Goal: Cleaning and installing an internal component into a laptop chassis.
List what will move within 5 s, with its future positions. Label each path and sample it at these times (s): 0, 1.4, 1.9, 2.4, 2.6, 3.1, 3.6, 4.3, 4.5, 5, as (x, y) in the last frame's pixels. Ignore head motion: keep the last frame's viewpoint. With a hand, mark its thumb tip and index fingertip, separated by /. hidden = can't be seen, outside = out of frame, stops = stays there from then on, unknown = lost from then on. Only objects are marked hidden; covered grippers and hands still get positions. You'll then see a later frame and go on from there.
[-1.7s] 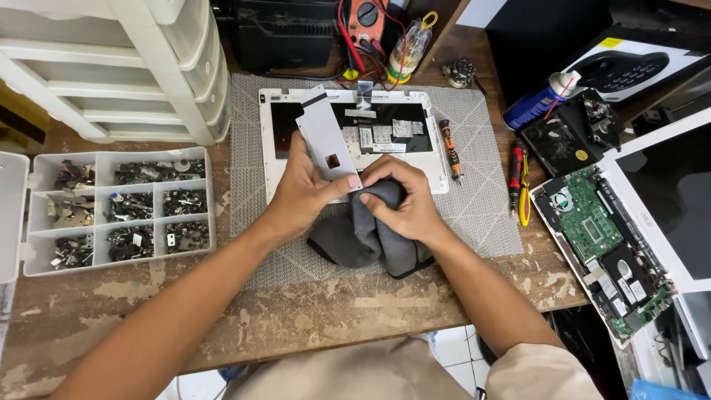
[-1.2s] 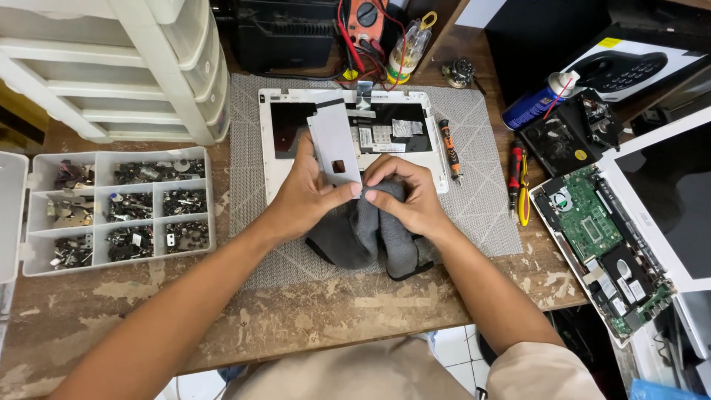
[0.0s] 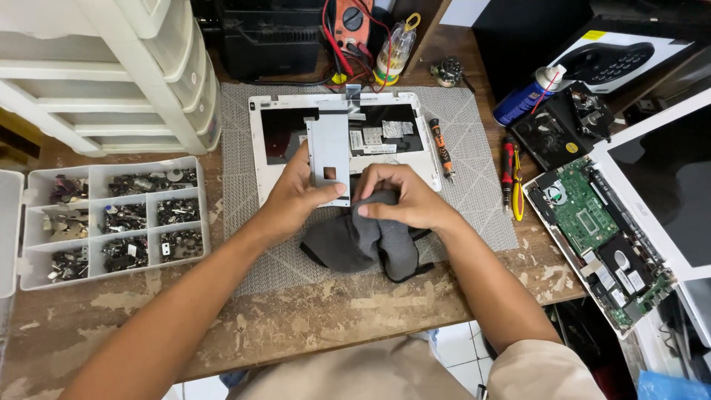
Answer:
silver metal bracket plate: (329, 153) (344, 166) (354, 168) (346, 164) (361, 195) (362, 203) (370, 194) (368, 195) (363, 192) (349, 178)
dark grey cleaning cloth: (367, 238) (368, 229) (372, 223) (372, 223) (382, 220) (382, 222) (385, 227) (384, 227) (380, 232) (374, 237)
left hand: (345, 191)/(335, 162) (341, 180)/(350, 165) (335, 164)/(364, 162) (337, 166)/(349, 145) (357, 193)/(365, 169) (369, 205)/(371, 180) (372, 217)/(367, 174) (371, 222)/(364, 181) (367, 213)/(360, 172) (357, 198)/(334, 145)
right hand: (357, 211)/(359, 201) (362, 184)/(372, 175) (366, 170)/(378, 164) (378, 165)/(387, 160) (386, 158)/(394, 154) (376, 167)/(382, 162) (375, 171)/(382, 164) (377, 167)/(387, 165) (365, 181)/(373, 178) (363, 206)/(363, 201)

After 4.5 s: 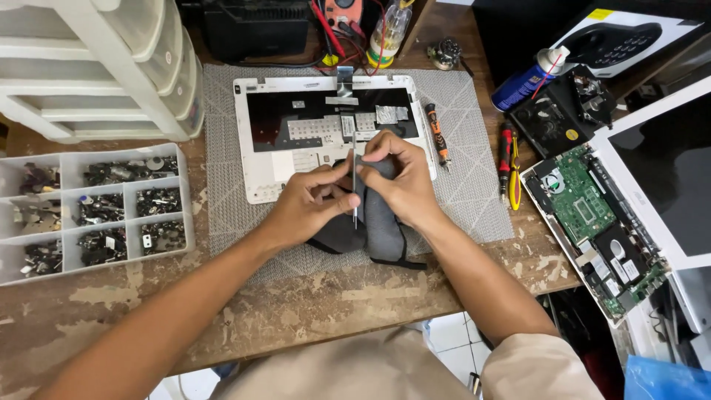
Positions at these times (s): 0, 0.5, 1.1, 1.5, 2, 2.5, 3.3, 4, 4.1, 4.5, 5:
silver metal bracket plate: (354, 181) (340, 166) (322, 138) (325, 138) (320, 142) (320, 154) (333, 169) (343, 167) (342, 167) (326, 147) (299, 138)
dark grey cleaning cloth: (372, 222) (365, 228) (359, 215) (361, 214) (363, 214) (361, 218) (365, 221) (371, 222) (371, 222) (359, 235) (354, 227)
left hand: (359, 203)/(352, 159) (348, 187)/(324, 131) (329, 166)/(320, 122) (331, 169)/(323, 123) (329, 166)/(322, 121) (337, 180)/(325, 138) (360, 198)/(336, 137) (354, 185)/(351, 172) (351, 183)/(350, 175) (330, 160)/(330, 160) (298, 145)/(316, 154)
right hand: (357, 169)/(365, 166) (355, 195)/(354, 190) (367, 181)/(373, 170) (368, 167)/(371, 160) (366, 173)/(366, 165) (377, 177)/(371, 170) (359, 186)/(357, 180) (371, 172)/(375, 164) (371, 168)/(377, 161) (341, 207)/(347, 197) (354, 203)/(356, 180)

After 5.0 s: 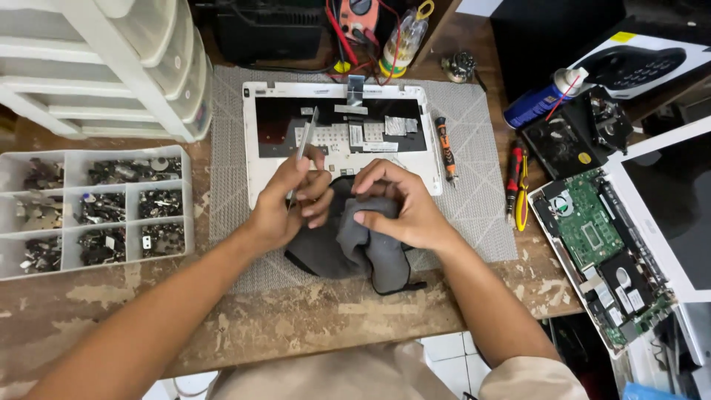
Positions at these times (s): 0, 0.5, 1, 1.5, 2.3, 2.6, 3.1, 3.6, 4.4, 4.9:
silver metal bracket plate: (303, 150) (313, 163) (331, 166) (340, 169) (344, 179) (355, 181) (347, 195) (345, 191) (344, 194) (345, 201)
dark grey cleaning cloth: (353, 242) (351, 241) (362, 255) (360, 254) (362, 234) (364, 249) (374, 231) (371, 232) stops
left hand: (302, 157)/(320, 166) (303, 152)/(342, 151) (326, 173)/(359, 148) (323, 170)/(358, 161) (323, 161)/(343, 219) (335, 174)/(348, 234) (334, 173)/(353, 223) (326, 172)/(354, 212) (325, 181)/(366, 169) (326, 186)/(376, 200)
right hand: (355, 218)/(359, 195) (357, 207)/(355, 192) (329, 221)/(320, 220) (336, 215)/(324, 219) (364, 183)/(369, 179) (338, 210)/(334, 209) (373, 174)/(375, 168) stops

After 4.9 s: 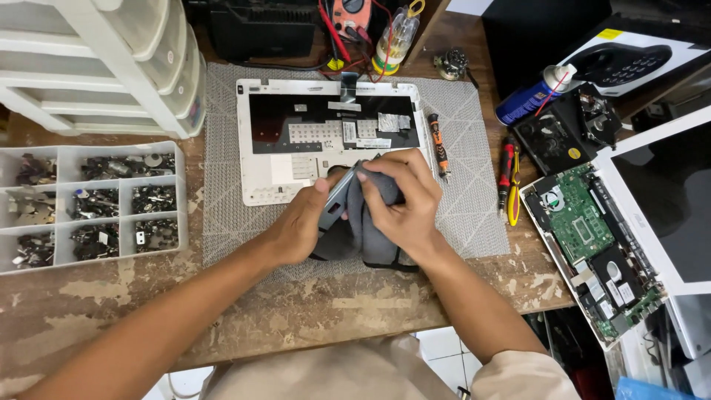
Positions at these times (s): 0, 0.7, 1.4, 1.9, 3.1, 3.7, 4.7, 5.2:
silver metal bracket plate: (338, 196) (345, 177) (349, 171) (337, 184) (334, 160) (315, 149) (316, 147) (319, 152)
dark grey cleaning cloth: (362, 229) (357, 235) (356, 237) (364, 226) (357, 236) (366, 223) (359, 224) (365, 210)
left hand: (319, 181)/(368, 195) (315, 172)/(367, 199) (292, 179)/(353, 177) (315, 172)/(361, 176) (319, 169)/(326, 206) (312, 164)/(316, 183) (309, 170)/(315, 175) (324, 169)/(323, 181)
right hand: (364, 171)/(365, 165) (350, 193)/(337, 191) (325, 217)/(320, 213) (361, 167)/(360, 161) (342, 211)/(332, 208) (370, 184)/(377, 172) (355, 191)/(355, 189) (361, 192)/(362, 190)

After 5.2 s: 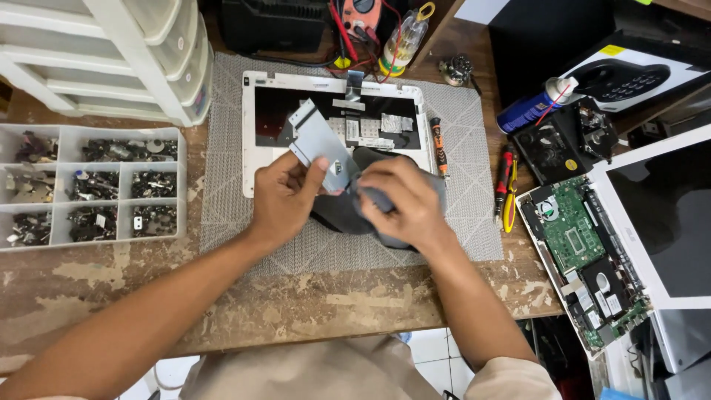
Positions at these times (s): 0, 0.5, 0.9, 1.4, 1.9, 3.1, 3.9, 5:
silver metal bracket plate: (321, 147) (326, 152) (329, 160) (335, 171) (344, 206) (341, 208) (346, 199) (356, 191)
dark grey cleaning cloth: (363, 207) (363, 208) (367, 209) (374, 207) (379, 209) stops
left hand: (325, 163)/(323, 176) (327, 172)/(325, 190) (330, 165)/(337, 170) (322, 169)/(336, 176) (338, 182)/(341, 203) (335, 178)/(329, 215) (339, 186)/(351, 213) (354, 200)/(344, 134)
right hand: (361, 189)/(361, 187) (340, 205)/(340, 202) (372, 178)/(366, 176) (363, 184)/(358, 186) (361, 180)/(361, 179) (377, 173)/(369, 177) (375, 173)/(371, 174) (360, 196)/(360, 205)

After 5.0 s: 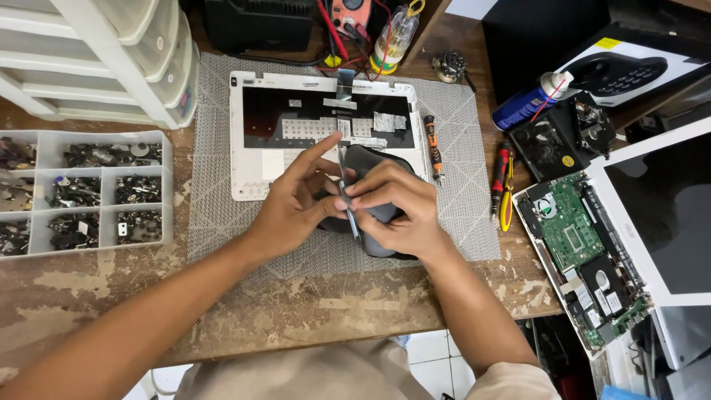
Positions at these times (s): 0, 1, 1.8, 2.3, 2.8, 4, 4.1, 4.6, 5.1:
silver metal bracket plate: (348, 193) (306, 166) (313, 198) (319, 216) (320, 223) (350, 215) (348, 213) (340, 205) (329, 186)
dark grey cleaning cloth: (375, 210) (366, 209) (370, 221) (373, 214) (372, 216) (379, 229) stops
left hand: (346, 203)/(335, 135) (282, 145)/(286, 105) (313, 161)/(348, 169) (312, 168)/(347, 212) (327, 187)/(349, 207) (344, 214)/(353, 157) (347, 211)/(353, 152) (344, 197)/(343, 143) (329, 177)/(321, 127)
right hand: (352, 199)/(351, 208) (358, 202)/(357, 183) (360, 205)/(366, 198) (359, 188)/(356, 181) (361, 180)/(355, 174) (360, 188)/(370, 180) (356, 192)/(366, 184) (346, 209)/(351, 198) (341, 222)/(343, 211)

